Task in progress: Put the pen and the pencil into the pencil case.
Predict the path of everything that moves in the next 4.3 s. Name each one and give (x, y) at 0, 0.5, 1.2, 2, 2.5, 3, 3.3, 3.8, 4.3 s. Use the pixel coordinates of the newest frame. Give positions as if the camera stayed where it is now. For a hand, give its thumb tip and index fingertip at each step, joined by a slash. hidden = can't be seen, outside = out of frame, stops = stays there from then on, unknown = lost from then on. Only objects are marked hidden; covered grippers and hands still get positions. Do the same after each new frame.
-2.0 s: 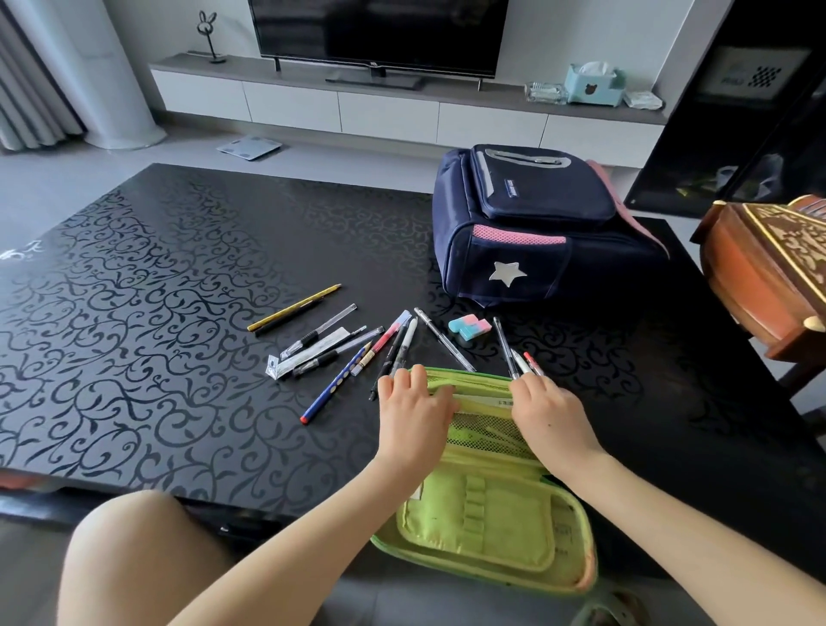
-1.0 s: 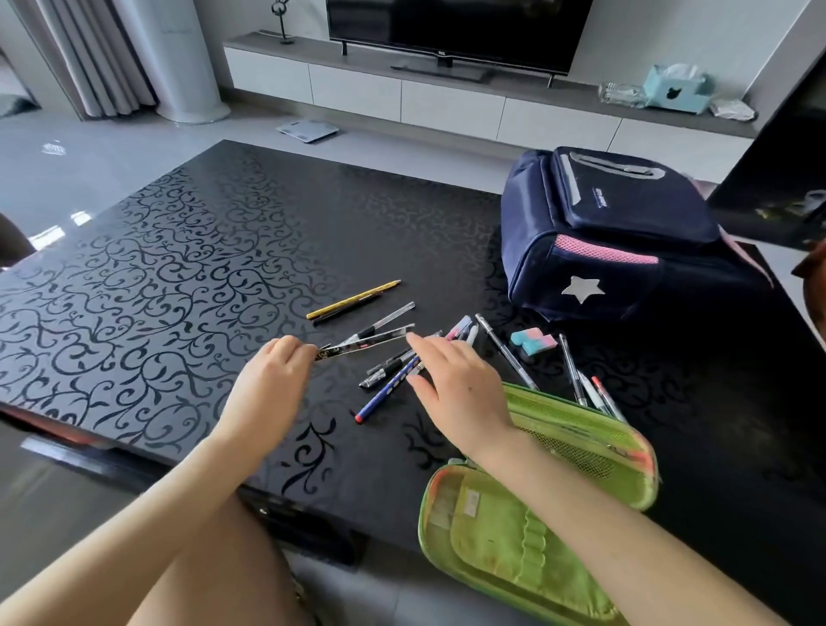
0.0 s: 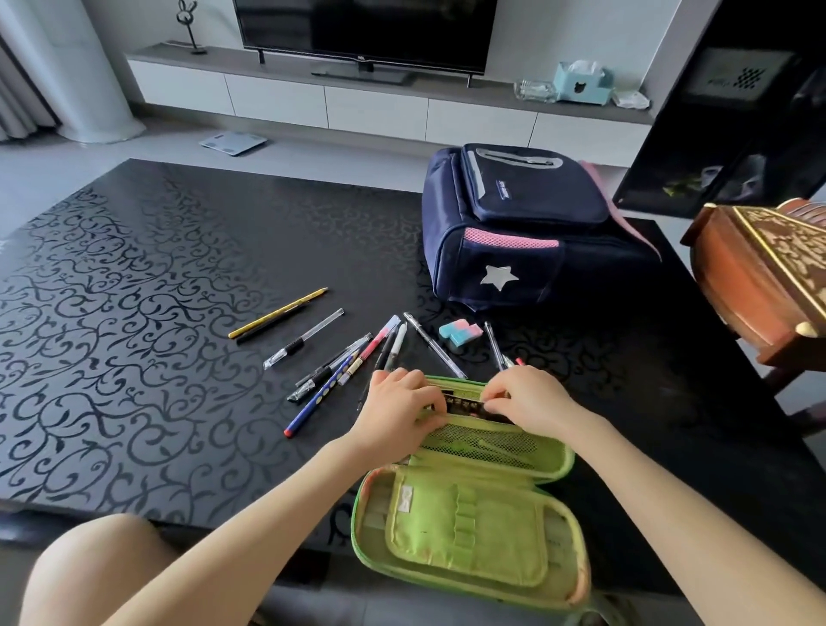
green pencil case: (471, 488) (470, 487) (473, 485) (480, 481) (488, 483) stops
black gel pen with clear cap: (323, 376) (323, 376) (323, 376) (323, 376) (323, 376) (328, 364) (325, 371) (436, 396) (514, 405)
left hand: (446, 414)/(440, 411) (441, 401)/(428, 415) (431, 399)/(437, 399) (411, 410)/(421, 390) (387, 394)/(388, 382) (317, 367)/(312, 375) (324, 375)/(301, 375) (418, 393)/(418, 395) (454, 397)/(452, 384)
right hand: (482, 399)/(479, 405) (448, 406)/(448, 402) (509, 400)/(479, 399) (509, 403)/(508, 406) (511, 393)/(504, 392) (453, 394)/(448, 399) (461, 405)/(457, 413) (461, 395)/(453, 383) (563, 391)/(555, 396)

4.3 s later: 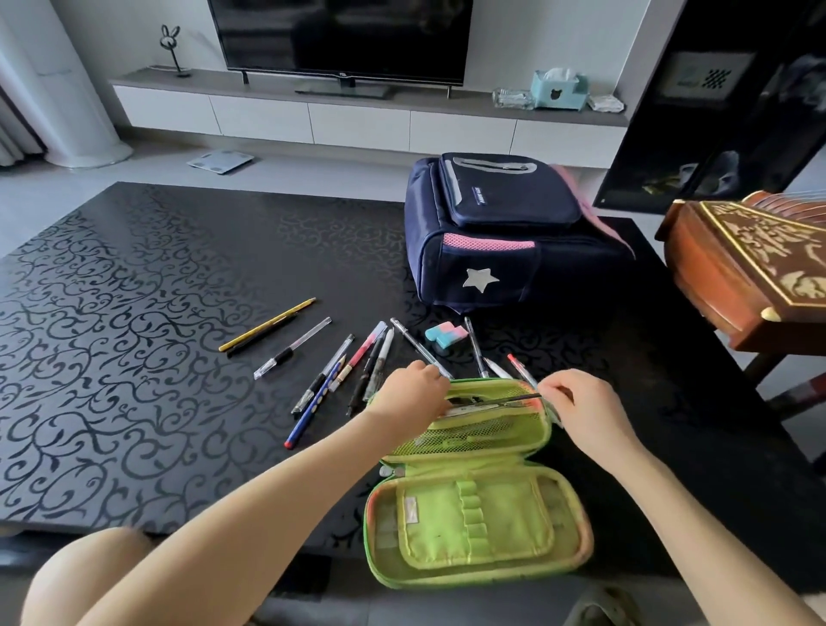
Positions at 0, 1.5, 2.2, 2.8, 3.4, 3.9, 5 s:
blue pencil with red end: (315, 403) (315, 403) (315, 403) (315, 403) (342, 367) (327, 393) (482, 496)
left hand: (441, 397)/(438, 385) (502, 395)/(488, 397) (525, 396)/(500, 392) (509, 390)/(505, 388) (341, 392)/(339, 400) (301, 414)/(295, 410) (394, 496)/(421, 497)
right hand: (543, 385)/(537, 390) (530, 385)/(534, 388) (548, 392)/(542, 394) (554, 396)/(547, 399) (565, 417)/(562, 423) (549, 424)/(556, 405) (535, 481)/(530, 474)

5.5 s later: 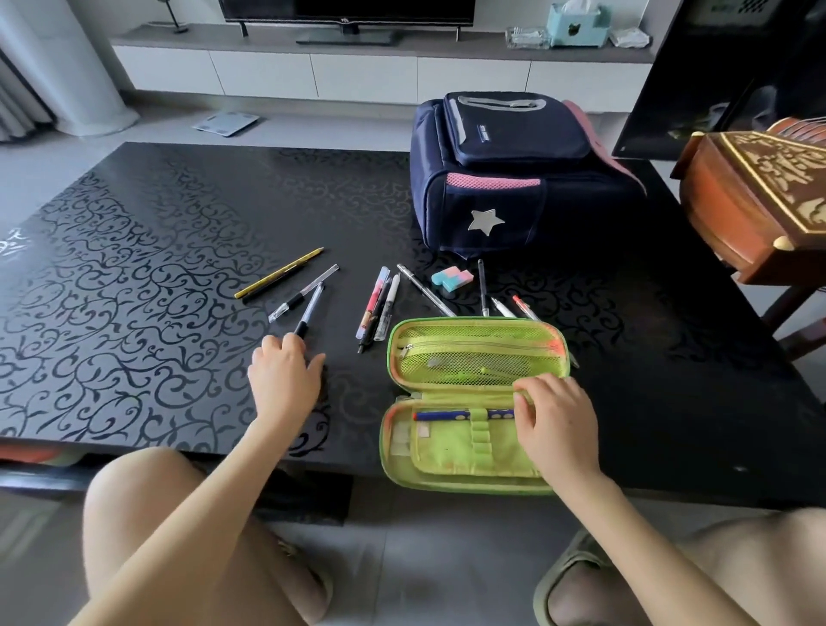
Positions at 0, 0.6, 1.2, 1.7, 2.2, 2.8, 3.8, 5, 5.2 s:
clear gel pen with black grip: (307, 315) (340, 329) (438, 427) (458, 431) (477, 427) (469, 431) stops
red and pink pen: (373, 303) (373, 303) (373, 303) (373, 303) (373, 303) (375, 293) (458, 406) (455, 445) (471, 446)
left hand: (319, 356)/(297, 355) (313, 348)/(313, 345) (375, 433)/(385, 431) (383, 462)/(404, 453) (444, 442)/(433, 425) (359, 312)/(349, 318) (421, 384)/(425, 378) (401, 473)/(400, 474) (391, 488)/(409, 480)
right hand: (521, 400)/(518, 392) (531, 402)/(527, 397) (549, 419)/(543, 411) (553, 425)/(547, 407) (549, 423)/(533, 409) (500, 369)/(489, 358) (491, 406)/(487, 412) (544, 417)/(535, 419) (545, 417)/(534, 417)

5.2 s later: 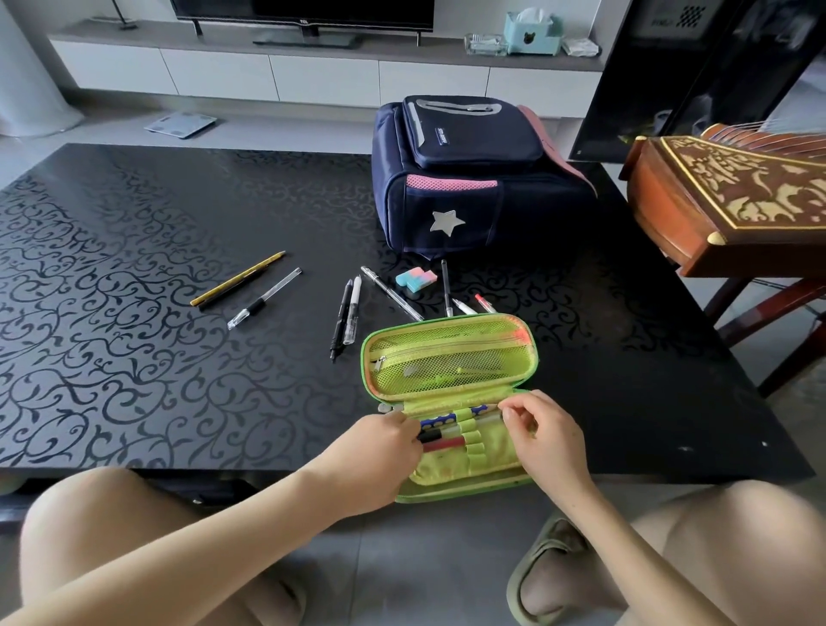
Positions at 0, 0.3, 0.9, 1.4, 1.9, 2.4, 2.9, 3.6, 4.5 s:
red and pink pen: (439, 444) (461, 433) (449, 438) stops
black retractable pen: (341, 321) (341, 321) (343, 307) (324, 327) (370, 438) (436, 450) (462, 448) (386, 425) (386, 425)
left hand: (359, 491)/(377, 482) (446, 434)/(434, 425) (336, 330)/(324, 332) (309, 349)/(299, 358) (325, 454)/(339, 444) (355, 489)/(390, 481) (394, 482)/(423, 471) (246, 326)/(248, 326) (219, 288)/(220, 301)
right hand: (509, 411)/(499, 411) (510, 414)/(501, 409) (505, 399)/(499, 395) (506, 400)/(499, 392) (527, 420)/(524, 405) (527, 420)/(517, 409) (526, 425)/(514, 407) (398, 308)/(394, 315) (446, 358)/(442, 353)

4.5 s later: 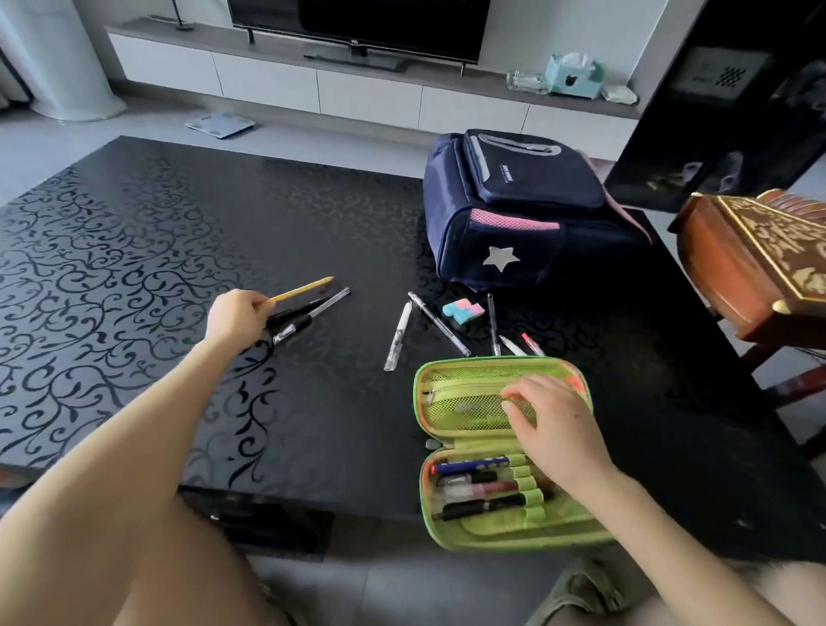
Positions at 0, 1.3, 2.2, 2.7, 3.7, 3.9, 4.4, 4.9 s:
green pencil case: (510, 452) (503, 450) (462, 422) stops
yellow pencil: (294, 292) (521, 514) (450, 477) stops
clear gel pen and slim black pen pair: (307, 314) (307, 314) (315, 306) (302, 318) (433, 410) (451, 447) (448, 446) (435, 449)
white pen with clear cap: (399, 336) (399, 336) (399, 336) (386, 340) (440, 494) (453, 495) stops
red pen and white pen pair: (524, 346) (524, 346) (524, 346) (524, 346) (524, 346) (524, 346) (524, 346) (553, 364)
left hand: (268, 299)/(266, 313) (490, 518)/(464, 493) (290, 324)/(280, 314) (277, 343)/(276, 348) (400, 420)/(391, 430) (413, 450)/(409, 450) (404, 425)/(424, 412) (385, 388)/(390, 382)
right hand: (505, 402)/(500, 396) (590, 457)/(585, 456) (439, 346)/(431, 334) (399, 320)/(402, 315) (469, 493)/(484, 486) (522, 454)/(526, 459) (524, 444)/(523, 453) (549, 380)/(566, 377)

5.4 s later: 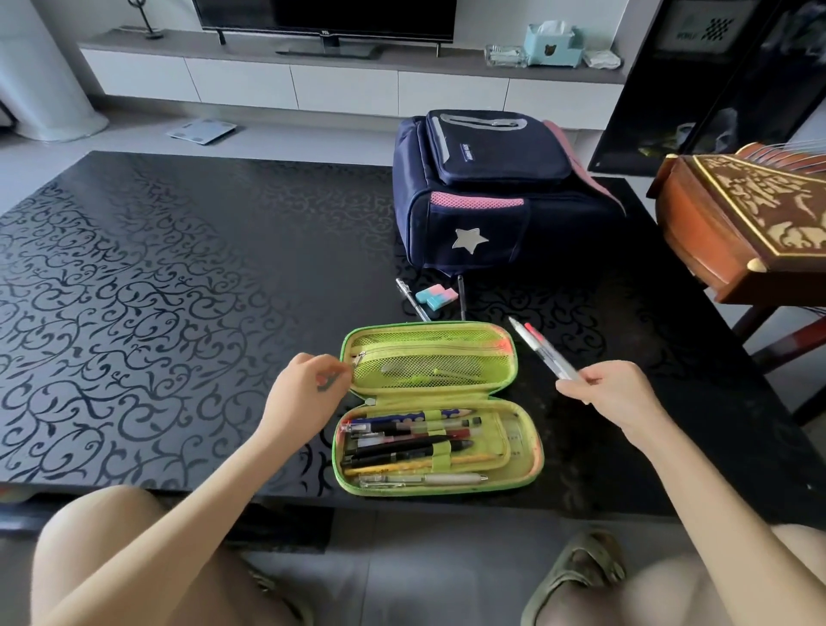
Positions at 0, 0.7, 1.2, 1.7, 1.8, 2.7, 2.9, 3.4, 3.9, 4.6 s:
green pencil case: (436, 408) (436, 408) (436, 409) (436, 421) (436, 425) (435, 414) (435, 409) (427, 408) stops
red pen and white pen pair: (547, 352) (408, 466) stops
pair of clear and gray pens: (438, 299) (438, 299) (438, 299) (438, 299) (440, 308) (415, 250) (405, 370) (398, 425) (398, 441) (404, 437)
left hand: (352, 372)/(352, 371) (369, 425)/(367, 423) (352, 356)/(342, 345) (358, 392)/(373, 355) (355, 404)/(373, 367) (356, 370)/(367, 346) (348, 356)/(359, 330) (362, 427)/(363, 426) (368, 425)/(375, 423) (400, 493)/(398, 416)
right hand: (555, 384)/(572, 396) (429, 463)/(439, 444) (447, 345)/(453, 368) (456, 296)/(481, 307) (454, 313)/(477, 314) (435, 282)/(438, 292) (455, 381)/(453, 389) (458, 407)/(444, 412) (439, 500)/(434, 475) (439, 499)/(453, 471)

